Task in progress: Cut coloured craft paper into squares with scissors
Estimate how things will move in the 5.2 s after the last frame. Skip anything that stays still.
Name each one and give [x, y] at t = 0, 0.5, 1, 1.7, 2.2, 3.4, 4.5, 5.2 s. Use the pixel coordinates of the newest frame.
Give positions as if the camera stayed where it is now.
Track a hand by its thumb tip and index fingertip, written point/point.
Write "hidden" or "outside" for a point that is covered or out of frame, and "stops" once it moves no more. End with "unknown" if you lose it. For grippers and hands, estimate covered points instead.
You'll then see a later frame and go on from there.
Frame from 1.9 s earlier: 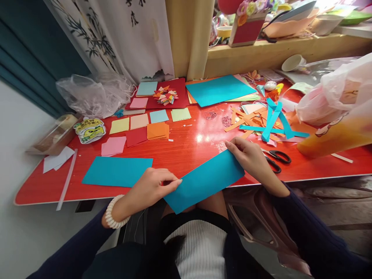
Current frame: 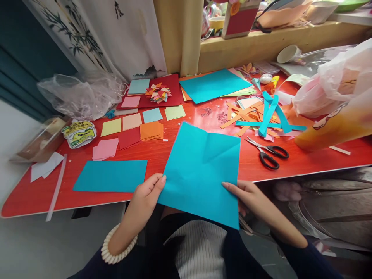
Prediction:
teal paper sheet: [202, 174] [209, 175] [212, 177] [207, 177] [203, 175] [201, 171] [206, 173] [204, 172]
left hand: [170, 178]/[171, 191] [189, 151]/[182, 140] [186, 147]/[183, 144] [193, 140]/[192, 143] [193, 139]/[191, 141] [188, 153]/[192, 138] [202, 165]/[196, 144] [199, 157]/[193, 140]
right hand: [222, 182]/[230, 197] [205, 143]/[210, 135] [203, 140]/[204, 142] [196, 137]/[196, 143] [195, 136]/[196, 142] [198, 158]/[197, 136] [200, 152]/[196, 137] [205, 146]/[199, 129]

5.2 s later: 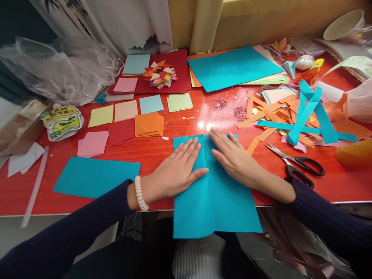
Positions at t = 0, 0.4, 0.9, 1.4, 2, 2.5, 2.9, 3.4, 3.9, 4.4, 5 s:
teal paper sheet: [212, 188] [211, 185] [210, 185] [211, 185] [211, 186] [210, 186] [210, 186] [209, 186] [210, 186] [209, 186] [207, 174]
right hand: [215, 152]/[210, 129] [209, 156]/[206, 138] [207, 157]/[204, 137] stops

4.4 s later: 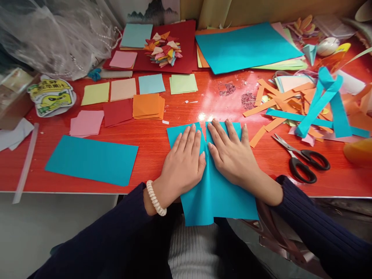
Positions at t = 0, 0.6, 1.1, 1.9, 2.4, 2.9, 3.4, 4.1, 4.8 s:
teal paper sheet: [208, 174] [207, 161] [208, 161] [208, 161] [208, 161] [208, 161] [208, 161] [210, 161] [205, 151]

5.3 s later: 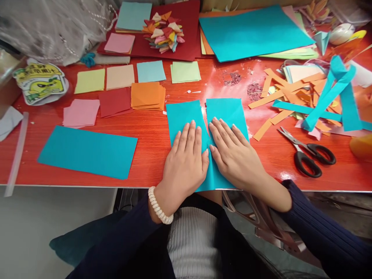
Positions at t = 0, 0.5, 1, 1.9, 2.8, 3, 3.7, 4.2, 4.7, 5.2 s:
teal paper sheet: [208, 144] [208, 142] [208, 140] [207, 139] [210, 139] [209, 136] [209, 136] [210, 137] [192, 133] [191, 132]

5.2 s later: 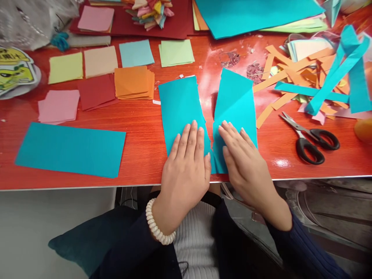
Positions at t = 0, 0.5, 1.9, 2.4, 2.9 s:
teal paper sheet: [185, 122] [185, 122] hidden [216, 143] [310, 188]
teal paper strip with ragged edge: [235, 115] [238, 117] [221, 139] stops
right hand: [225, 153]/[216, 129] [217, 160]/[213, 136] [221, 184]/[216, 161] [226, 186]/[215, 169] unknown

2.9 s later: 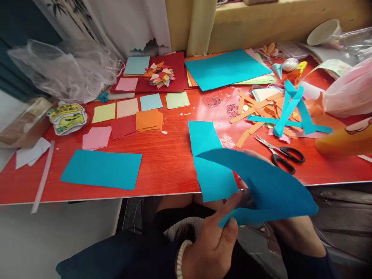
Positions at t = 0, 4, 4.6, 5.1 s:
teal paper sheet: [267, 186] [158, 143] [172, 157] [173, 155]

